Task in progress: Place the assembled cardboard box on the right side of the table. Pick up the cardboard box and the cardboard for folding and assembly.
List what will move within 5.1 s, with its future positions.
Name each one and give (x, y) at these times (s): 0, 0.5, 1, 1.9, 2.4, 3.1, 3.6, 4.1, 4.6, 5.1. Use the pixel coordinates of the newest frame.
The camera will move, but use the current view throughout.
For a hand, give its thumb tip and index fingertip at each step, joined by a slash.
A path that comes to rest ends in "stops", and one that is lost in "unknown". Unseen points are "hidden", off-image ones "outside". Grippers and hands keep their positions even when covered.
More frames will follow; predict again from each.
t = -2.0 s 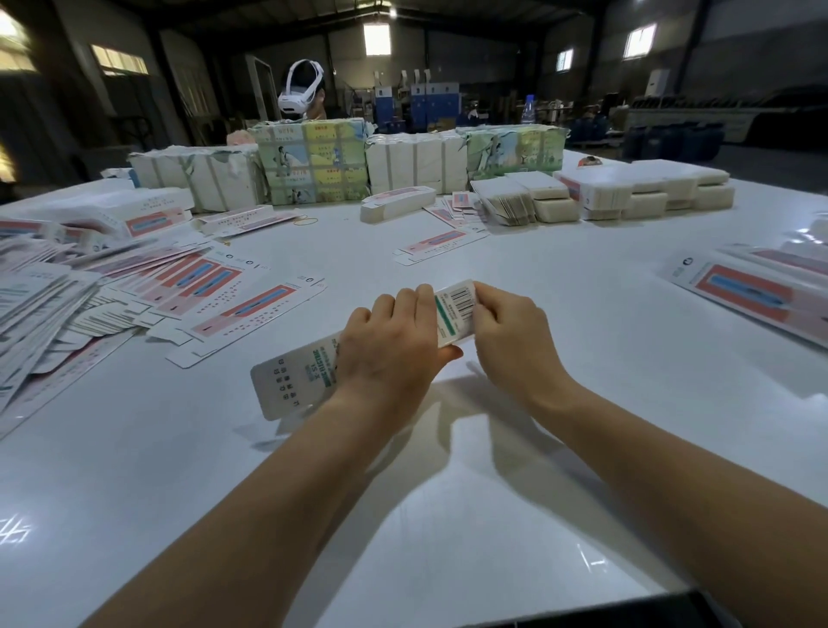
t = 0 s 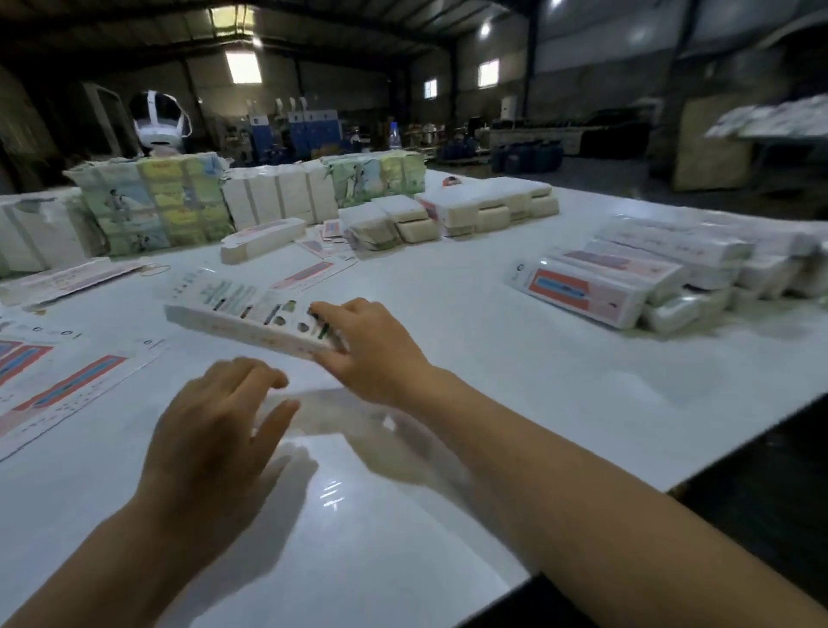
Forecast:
white toothbrush carton with red and blue print: (62, 395) hidden hidden (67, 381) (58, 374) (300, 356) (268, 357) (258, 386) (239, 394) (217, 401)

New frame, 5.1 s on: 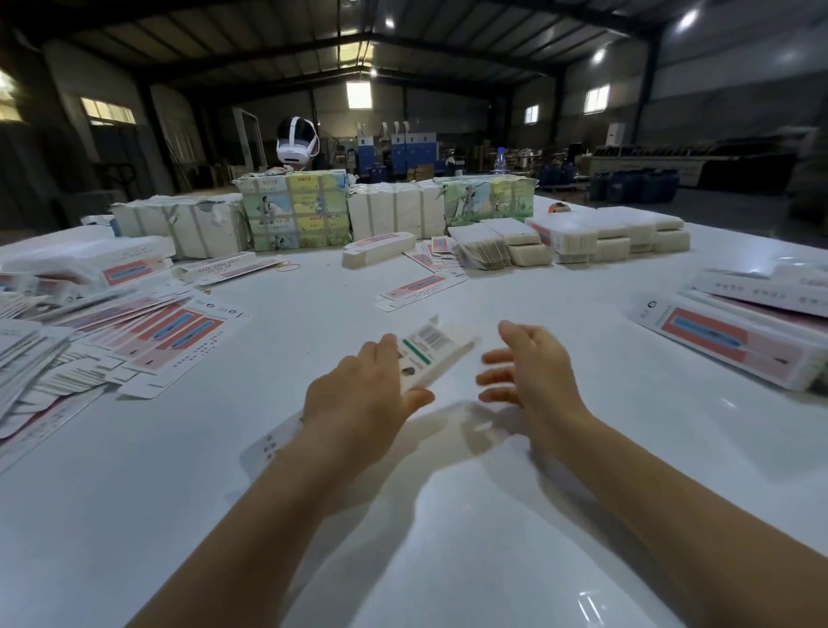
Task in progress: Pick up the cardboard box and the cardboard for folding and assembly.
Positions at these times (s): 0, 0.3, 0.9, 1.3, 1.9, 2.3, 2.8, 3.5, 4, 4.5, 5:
white toothbrush carton with red and blue print: (366, 396) (375, 391) (368, 401) (358, 402) (354, 411) (360, 401) (369, 404) (331, 418) (339, 410) (362, 395) (356, 393)
left hand: (429, 379)/(391, 326) (430, 369)/(395, 339) (433, 385)/(399, 347) (427, 388)/(406, 334) (442, 389)/(407, 348) (440, 374)/(406, 323) (451, 381)/(416, 334) (459, 393)/(413, 336) (454, 389)/(433, 324) (441, 396)/(414, 328) (428, 417)/(408, 350)
right hand: (497, 324)/(493, 336) (459, 353)/(459, 323) (460, 355)/(447, 340) (469, 371)/(464, 304) (452, 382)/(447, 318) (470, 334)/(464, 351) (464, 364)/(450, 349) (436, 355)/(410, 370) (439, 369)/(429, 384) (463, 347)/(442, 360) (463, 369)/(445, 363)

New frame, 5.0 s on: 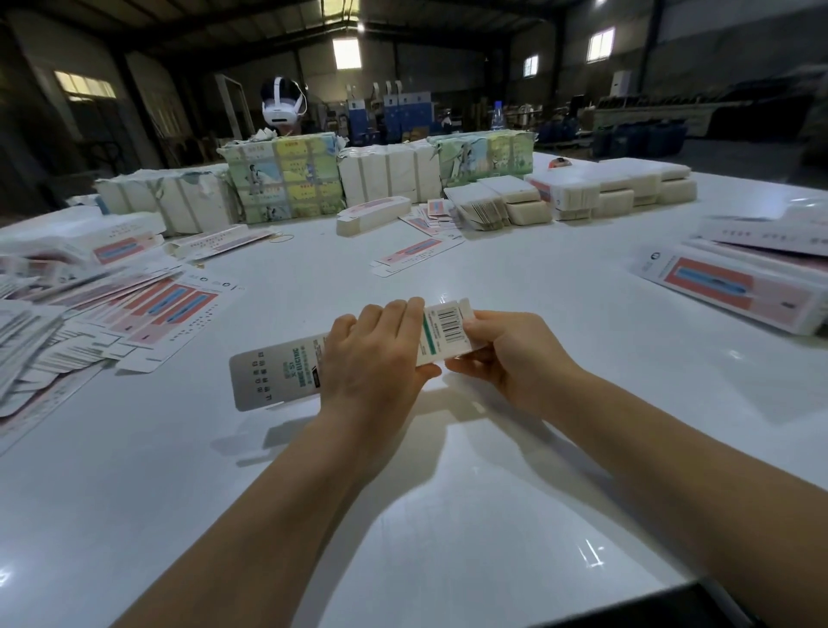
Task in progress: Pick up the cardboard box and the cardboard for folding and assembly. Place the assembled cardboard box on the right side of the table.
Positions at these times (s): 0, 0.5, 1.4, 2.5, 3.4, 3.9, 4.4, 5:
white toothbrush carton with red and blue print: (352, 356) (352, 356) (349, 373) (359, 372) hidden hidden outside hidden
left hand: (426, 377)/(402, 311) (424, 378)/(406, 311) (437, 358)/(396, 302) (456, 350)/(412, 289) unknown
right hand: (459, 328)/(440, 322) (470, 334)/(448, 332) (447, 322)/(436, 310) (438, 316)/(446, 281) unknown

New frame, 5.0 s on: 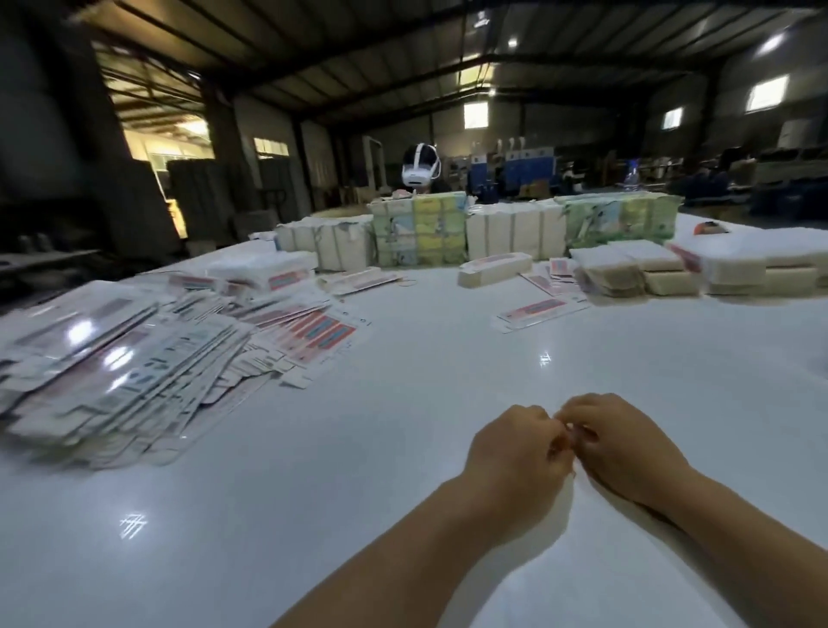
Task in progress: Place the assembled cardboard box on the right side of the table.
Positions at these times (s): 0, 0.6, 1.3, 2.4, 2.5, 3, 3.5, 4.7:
white toothbrush carton with red and blue print: (323, 342) (315, 338) (326, 338) (553, 392) (549, 392) (534, 388) (534, 406) (495, 397)
left hand: (561, 439)/(563, 447) (336, 341)/(299, 336) (335, 356)/(308, 340) (595, 448)/(558, 356) (584, 441)/(553, 355) (568, 437)/(542, 351) (568, 456)/(552, 369) (560, 436)/(530, 333)
right hand: (571, 426)/(554, 436) (557, 421)/(547, 427) (554, 424)/(544, 428) (606, 367)/(598, 380) (632, 348)/(598, 371) (601, 385)/(567, 382) (621, 439)/(569, 397) (605, 398)/(590, 402)

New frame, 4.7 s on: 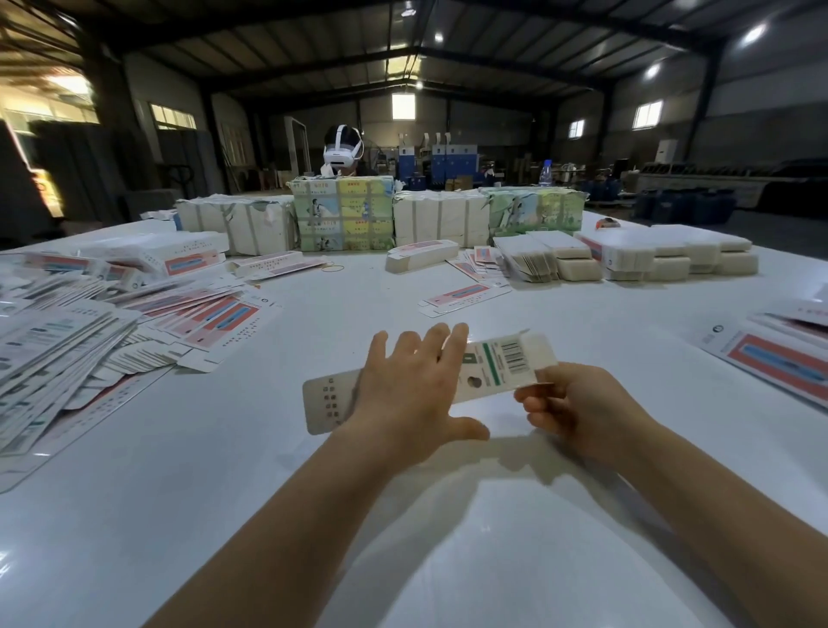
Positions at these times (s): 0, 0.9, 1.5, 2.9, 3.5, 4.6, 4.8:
white toothbrush carton with red and blue print: (427, 381) (405, 401) (410, 406) (415, 402) stops
left hand: (490, 417)/(462, 313) (482, 385)/(449, 347) (489, 397)/(456, 351) (496, 392)/(463, 331) (497, 398)/(470, 327) (473, 415)/(442, 351) (479, 416)/(443, 355)
right hand: (532, 376)/(518, 382) (510, 366)/(496, 346) (506, 384)/(514, 324) (519, 354)/(501, 349) (515, 364)/(502, 367) (532, 362)/(524, 365) (535, 350)/(517, 355)

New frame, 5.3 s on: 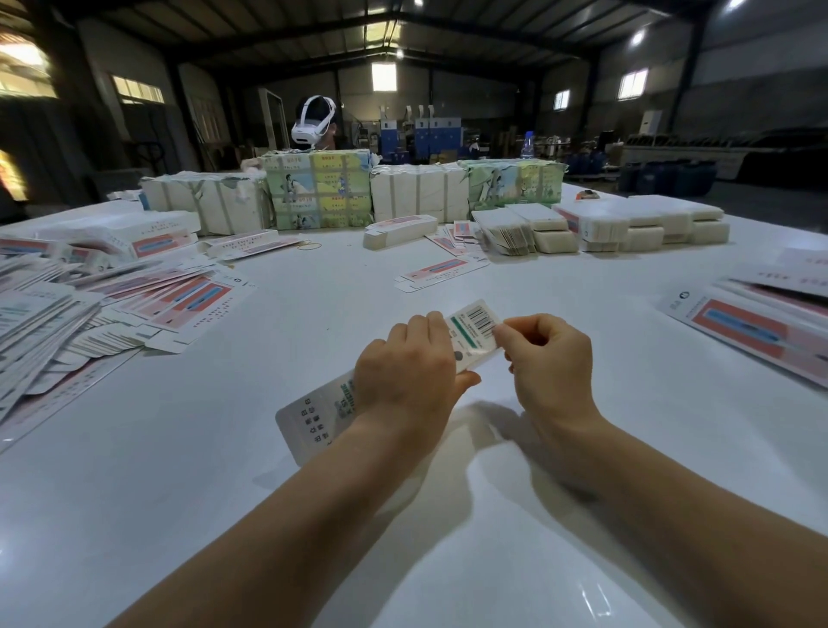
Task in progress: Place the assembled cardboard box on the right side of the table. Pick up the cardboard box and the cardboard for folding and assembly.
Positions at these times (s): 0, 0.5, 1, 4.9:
left hand: (475, 390)/(422, 338) (474, 387)/(422, 336) (470, 361)/(424, 305) unknown
right hand: (502, 319)/(499, 332) (498, 312)/(484, 296) (489, 326)/(490, 301) unknown

